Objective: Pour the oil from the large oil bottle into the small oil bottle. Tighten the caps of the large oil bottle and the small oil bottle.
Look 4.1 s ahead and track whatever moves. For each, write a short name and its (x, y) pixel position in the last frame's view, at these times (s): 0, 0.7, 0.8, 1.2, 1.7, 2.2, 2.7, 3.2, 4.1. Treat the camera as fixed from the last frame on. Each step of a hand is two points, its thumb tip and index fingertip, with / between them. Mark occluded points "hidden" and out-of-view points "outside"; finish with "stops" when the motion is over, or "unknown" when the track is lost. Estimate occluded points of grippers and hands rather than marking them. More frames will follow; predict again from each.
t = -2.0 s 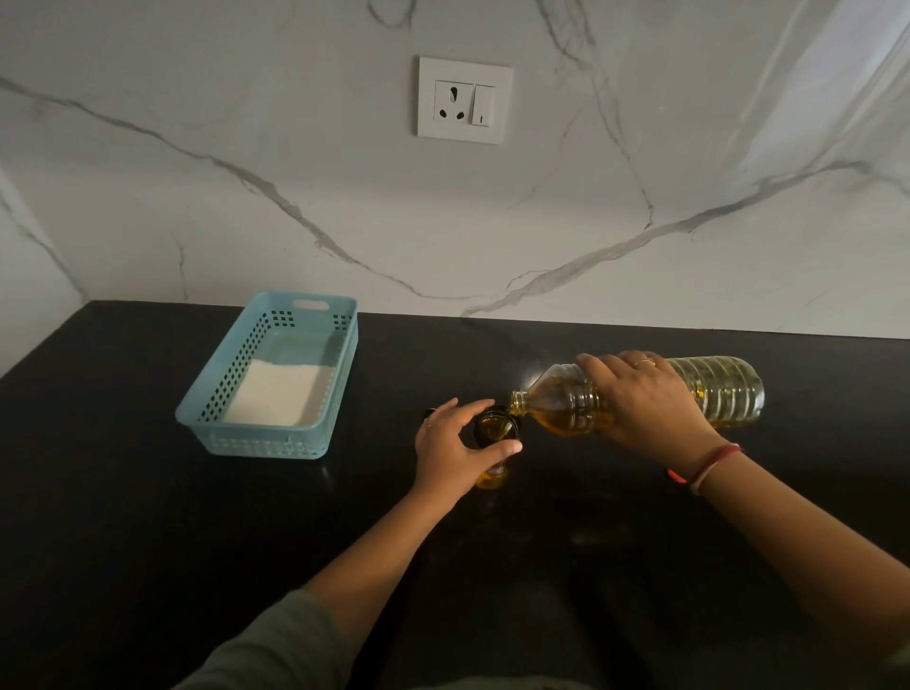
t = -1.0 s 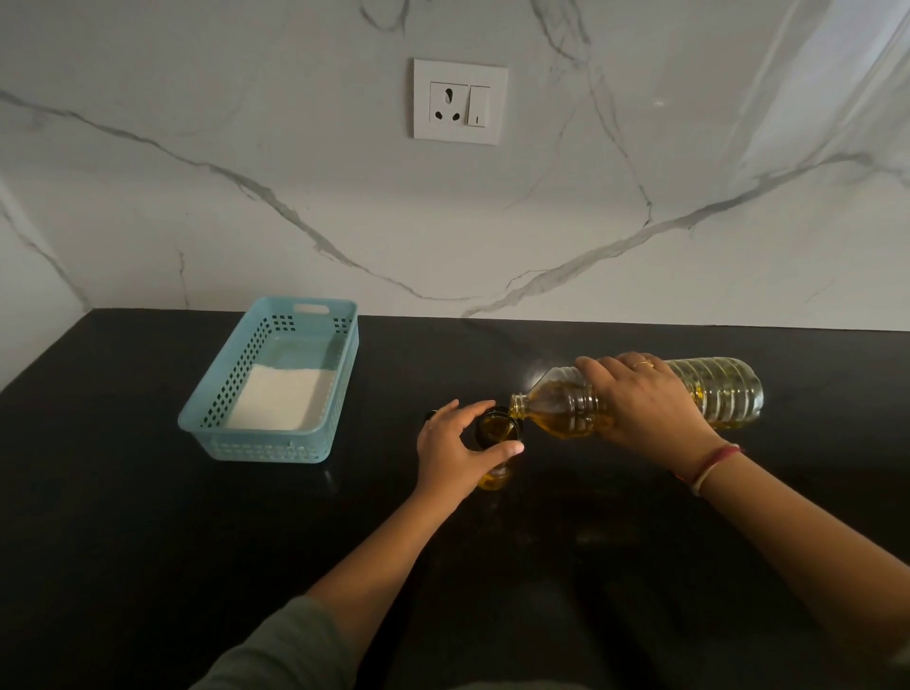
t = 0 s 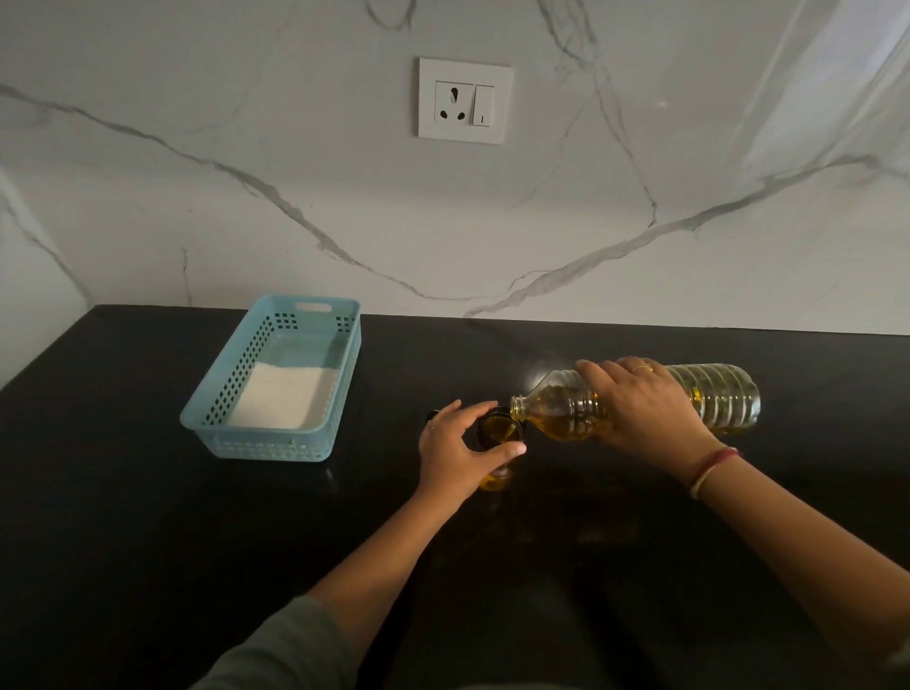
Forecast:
large clear plastic oil bottle: (637, 401) (636, 411) (635, 412) (628, 423) (626, 438) (632, 445) (628, 436) (620, 399) (650, 410)
left hand: (524, 444)/(498, 400) (524, 446)/(498, 401) (524, 445)/(499, 401) (524, 444)/(498, 400) (525, 443)/(498, 401) (524, 445)/(499, 401) (528, 454)/(490, 389) (514, 410)/(477, 357) (700, 386)/(661, 319)
right hand: (584, 437)/(583, 369) (579, 439)/(576, 374) (579, 441)/(575, 377) (571, 451)/(575, 385) (578, 466)/(577, 397) (586, 473)/(582, 398) (594, 458)/(594, 384) (590, 402)/(610, 343) (629, 401)/(644, 352)

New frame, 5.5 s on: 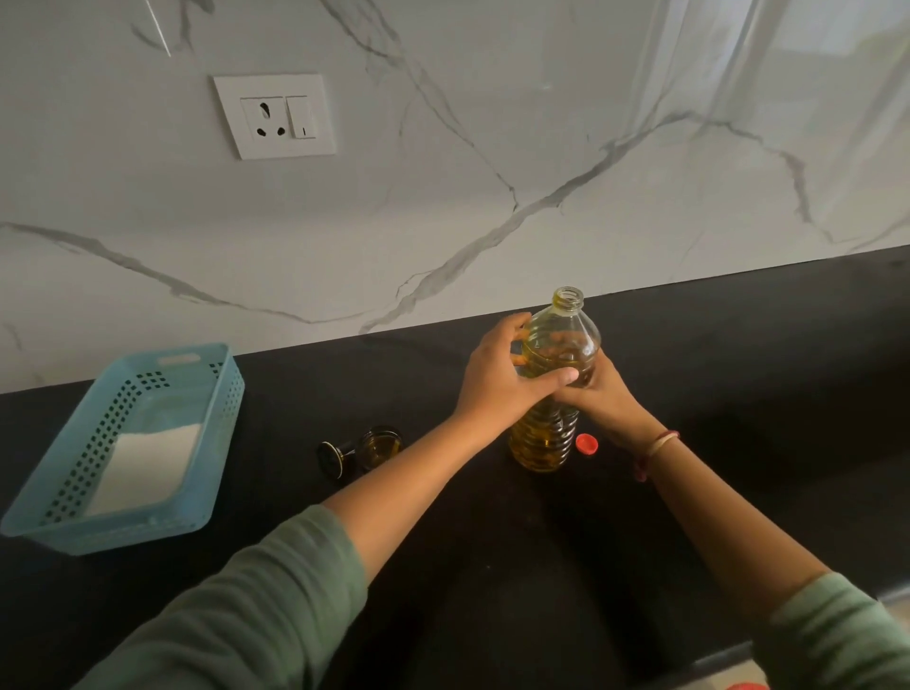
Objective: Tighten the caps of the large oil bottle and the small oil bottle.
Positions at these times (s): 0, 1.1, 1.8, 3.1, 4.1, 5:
red bottle cap: (586, 444) (586, 444) (612, 382) (569, 295) stops
left hand: (575, 369)/(533, 312) (601, 358)/(549, 292) (595, 349)/(561, 314) (601, 348)/(566, 309) stops
right hand: (538, 388)/(548, 336) (592, 451)/(579, 411) (601, 389)/(606, 376) (540, 301)/(569, 274) (545, 295)/(557, 276) (554, 304)/(550, 275)

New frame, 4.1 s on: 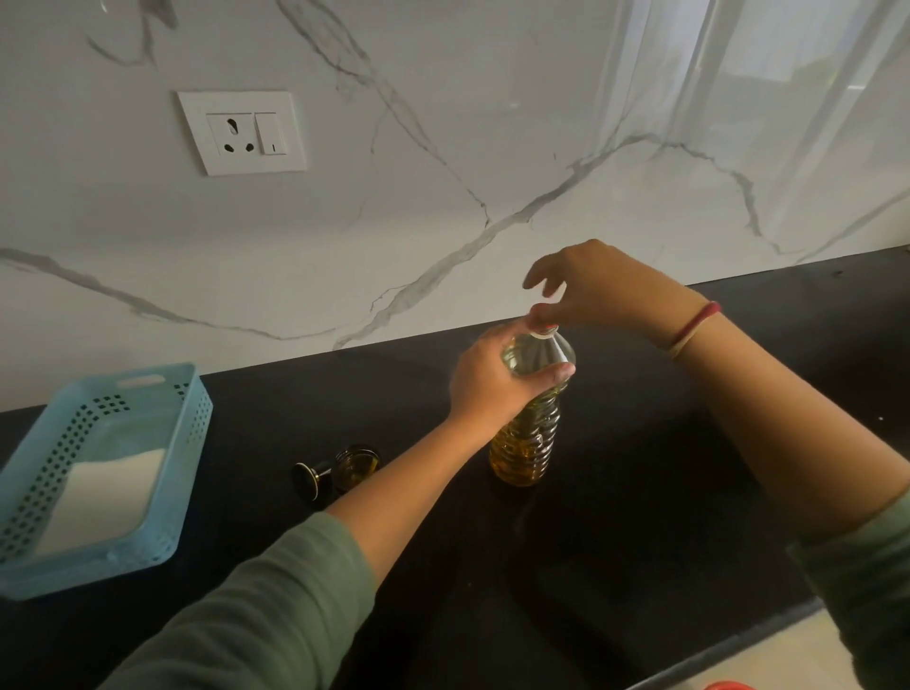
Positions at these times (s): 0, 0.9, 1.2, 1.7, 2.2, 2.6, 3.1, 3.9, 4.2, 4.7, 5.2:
black dispenser cap: (311, 479) (311, 479) (311, 479) (311, 479) (311, 479) (311, 479) (311, 479) (311, 479) (301, 477) (306, 477) (335, 415)
left hand: (574, 360)/(539, 323) (576, 361)/(540, 326) (575, 360)/(540, 326) (546, 401)/(492, 338) (542, 416)/(518, 373) (545, 416)/(517, 374) (477, 420)/(439, 369) (304, 460)/(290, 437) (321, 470)/(301, 442) (327, 484)/(304, 451) (349, 435)/(320, 395)
right hand: (518, 310)/(529, 291) (527, 318)/(522, 291) (510, 309)/(541, 301) (563, 386)/(554, 325) (542, 416)/(543, 355) (544, 415)/(542, 365) (558, 436)/(562, 392) (359, 436)/(356, 425) (343, 435)/(341, 425) (352, 437)/(347, 429) (352, 396)/(345, 386)

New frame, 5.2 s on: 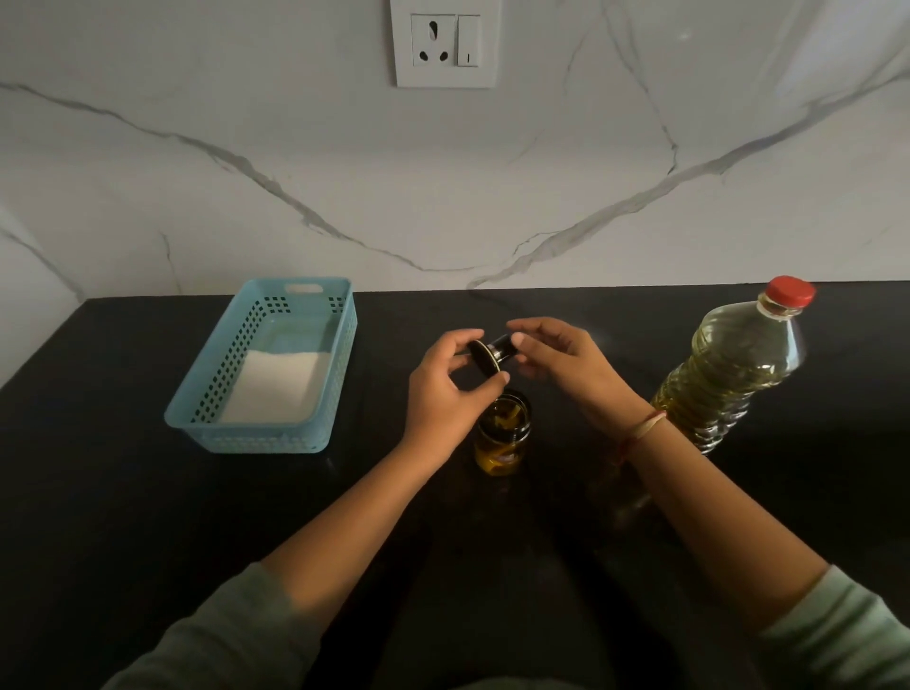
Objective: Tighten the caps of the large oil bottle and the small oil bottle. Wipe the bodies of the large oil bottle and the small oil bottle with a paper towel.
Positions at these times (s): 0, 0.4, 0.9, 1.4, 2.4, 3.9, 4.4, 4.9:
black dispenser cap: (492, 356) (512, 371) (505, 410) (505, 412) stops
left hand: (505, 378)/(483, 332) (538, 411)/(490, 341) (525, 445)/(495, 394) (524, 445)/(498, 398) (524, 443)/(496, 398) (524, 446)/(493, 398) (471, 400)/(431, 367) (353, 368)/(332, 347)
right hand: (516, 340)/(506, 328) (524, 365)/(517, 346) (509, 399)/(488, 380) (488, 399)/(508, 383) (490, 406)/(494, 372) (489, 393)/(507, 379) (453, 361)/(479, 360) (345, 338)/(363, 333)

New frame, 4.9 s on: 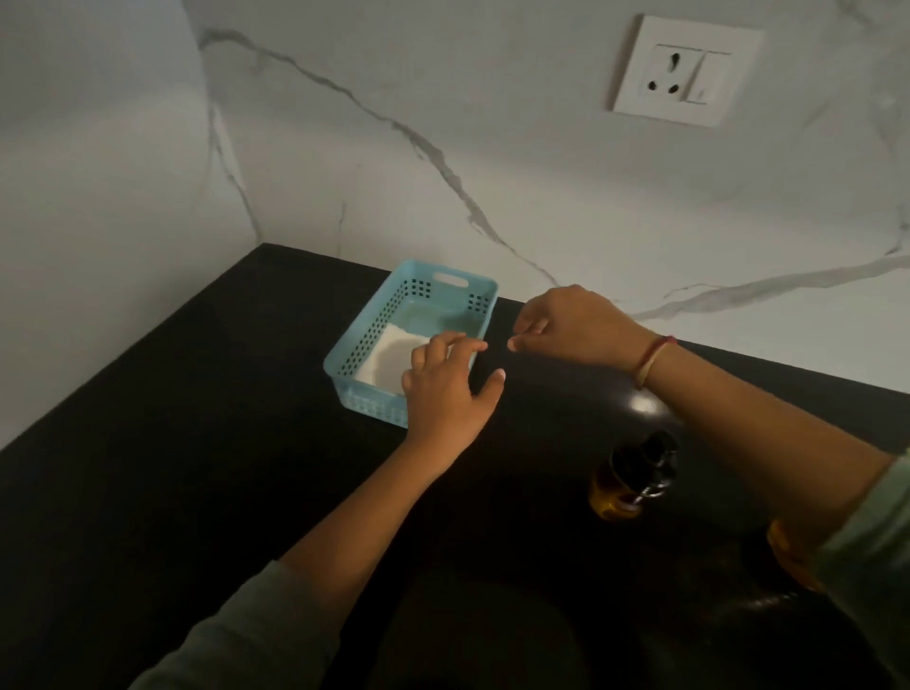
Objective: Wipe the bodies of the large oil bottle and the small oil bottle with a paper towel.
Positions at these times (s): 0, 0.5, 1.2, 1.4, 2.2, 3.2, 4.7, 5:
white paper towel: (395, 359) (395, 359) (395, 359) (395, 359) (428, 357) (427, 356) outside outside
left hand: (502, 370)/(485, 344) (402, 356)/(405, 328) (392, 362)/(395, 338) (400, 359)/(404, 337) (446, 349)/(429, 334) (424, 340)/(422, 351) (868, 298)/(859, 335) outside/(868, 360)
right hand: (506, 340)/(518, 340) (449, 318)/(441, 325) (463, 356)/(459, 336) (463, 350)/(456, 332) (441, 339)/(435, 334) (447, 293)/(439, 275) outside outside

